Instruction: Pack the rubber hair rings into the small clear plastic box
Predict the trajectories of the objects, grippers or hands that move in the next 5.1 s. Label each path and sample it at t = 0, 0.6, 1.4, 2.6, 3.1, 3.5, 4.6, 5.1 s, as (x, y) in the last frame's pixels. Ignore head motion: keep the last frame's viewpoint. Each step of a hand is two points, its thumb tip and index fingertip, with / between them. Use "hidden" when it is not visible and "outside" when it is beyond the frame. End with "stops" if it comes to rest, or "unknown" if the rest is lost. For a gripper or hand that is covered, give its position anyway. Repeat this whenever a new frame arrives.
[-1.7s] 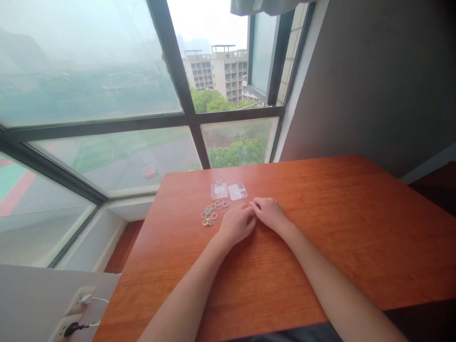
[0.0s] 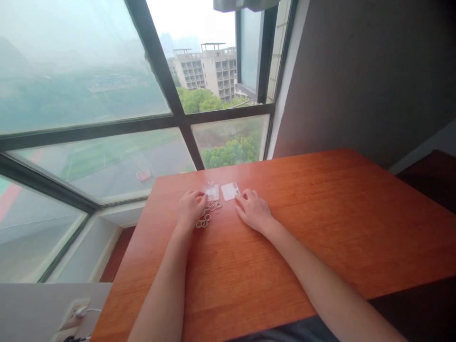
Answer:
small clear plastic box: (212, 193) (190, 212) (213, 197) (220, 196) (222, 196) (234, 199) (234, 206) (234, 206)
clear plastic lid with white label: (230, 191) (241, 201) (254, 198) (255, 196) (252, 197) (251, 196) (254, 203) (252, 202)
left hand: (206, 197)/(206, 197) (180, 215)/(181, 216) (209, 200)/(206, 209) (227, 228)/(229, 227) (217, 206)/(219, 203) (228, 208)/(230, 210) (227, 235)/(221, 236) (231, 229)/(227, 235)
right hand: (238, 207)/(237, 199) (251, 202)/(250, 194) (265, 198)/(262, 196) (243, 216)/(241, 220) (261, 202)/(258, 202) (257, 203)/(254, 204) (265, 199)/(269, 203) (261, 197)/(264, 199)

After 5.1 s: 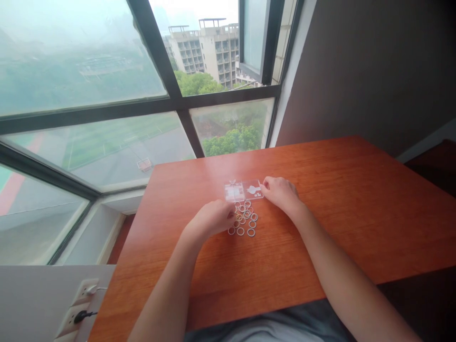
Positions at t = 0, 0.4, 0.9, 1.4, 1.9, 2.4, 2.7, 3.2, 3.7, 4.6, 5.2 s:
pale rubber hair ring: (232, 231) (232, 231) (232, 230) (229, 215) (226, 201) (228, 199) hidden hidden hidden hidden hidden
left hand: (231, 217)/(228, 223) (229, 209)/(231, 210) (231, 228)/(224, 229) (236, 230)/(227, 230) (228, 205)/(227, 207) (226, 204)/(228, 208) (229, 202)/(229, 205) (234, 195)/(234, 197) (223, 189)/(224, 189) (226, 191)/(228, 192) (226, 193)/(227, 193)
right hand: (262, 186)/(265, 188) (256, 206)/(256, 209) (257, 215)/(253, 219) (258, 210)/(257, 212) (259, 210)/(257, 211) (260, 209)/(258, 211) (254, 203)/(253, 205) (244, 195)/(242, 194) (249, 206)/(246, 208) (257, 223)/(254, 229) (248, 198)/(245, 199)

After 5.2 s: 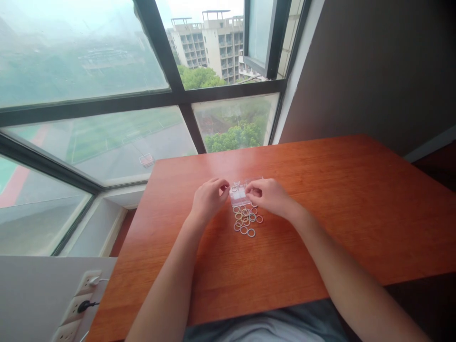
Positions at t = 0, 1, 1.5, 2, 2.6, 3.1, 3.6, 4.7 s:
left hand: (228, 189)/(229, 190) (246, 218)/(247, 220) (246, 212)/(246, 214) (228, 188)/(229, 189) (225, 190)/(227, 190) (224, 190)/(226, 190) (225, 194)/(226, 196) (243, 208)/(244, 211)
right hand: (251, 195)/(247, 197) (252, 184)/(249, 185) (252, 185)/(249, 184) (254, 197)/(250, 200) (257, 218)/(256, 225) (250, 201)/(249, 203) (241, 188)/(239, 189) (251, 188)/(247, 187)

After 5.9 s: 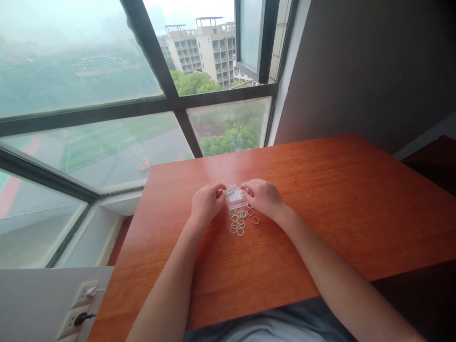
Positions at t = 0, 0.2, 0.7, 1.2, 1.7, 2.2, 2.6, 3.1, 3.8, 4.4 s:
left hand: (220, 194)/(225, 191) (221, 194)/(226, 191) (217, 194)/(223, 191) (213, 194)/(219, 190) (213, 194)/(218, 192) (212, 194)/(216, 192) (211, 193)/(215, 191) (215, 195)/(218, 193) (236, 209)/(233, 181) (234, 208)/(231, 181)
right hand: (245, 191)/(241, 190) (244, 192)/(240, 191) (238, 212)/(237, 216) (238, 216)/(239, 218) (235, 193)/(233, 193) (236, 200)/(236, 202) (236, 202)/(236, 205) (236, 201)/(237, 204) (235, 205)/(233, 207) (237, 208)/(237, 208)

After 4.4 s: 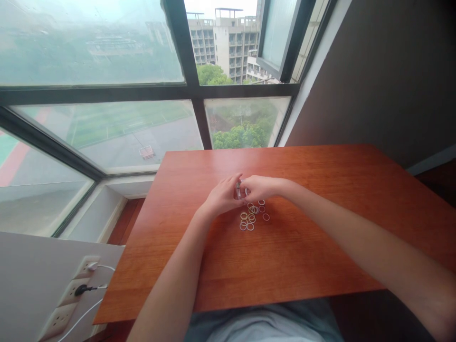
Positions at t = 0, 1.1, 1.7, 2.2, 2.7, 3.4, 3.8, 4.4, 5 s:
left hand: (244, 202)/(243, 176) (238, 200)/(238, 206) (241, 214)/(242, 220) (241, 208)/(242, 210) (238, 202)/(241, 204) (238, 200)/(241, 202) (236, 199)/(241, 200) (249, 210)/(248, 211) (247, 182)/(246, 182)
right hand: (248, 202)/(247, 202) (266, 194)/(265, 196) (267, 198)/(266, 201) (258, 208)/(256, 208) (258, 208)/(256, 211) (259, 184)/(259, 184) (259, 184)/(257, 183) (264, 187)/(262, 187) (268, 193)/(264, 195)

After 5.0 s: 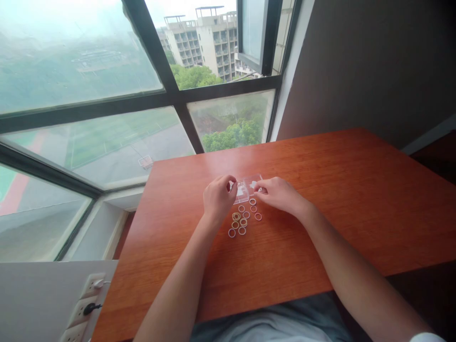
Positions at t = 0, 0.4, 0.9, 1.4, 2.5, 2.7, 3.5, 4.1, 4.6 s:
left hand: (235, 184)/(235, 184) (231, 185)/(232, 183) (222, 186)/(224, 186) (224, 190)/(226, 189) (237, 224)/(240, 232) (238, 225)/(240, 230) (242, 221)/(239, 227) (235, 194)/(236, 194) (233, 184)/(234, 184)
right hand: (259, 193)/(256, 195) (256, 196)/(254, 197) (242, 210)/(246, 213) (247, 194)/(247, 193) (253, 189)/(251, 189) (253, 189)/(251, 189) (253, 190)/(251, 190) (256, 198)/(252, 200) (258, 203)/(254, 206)

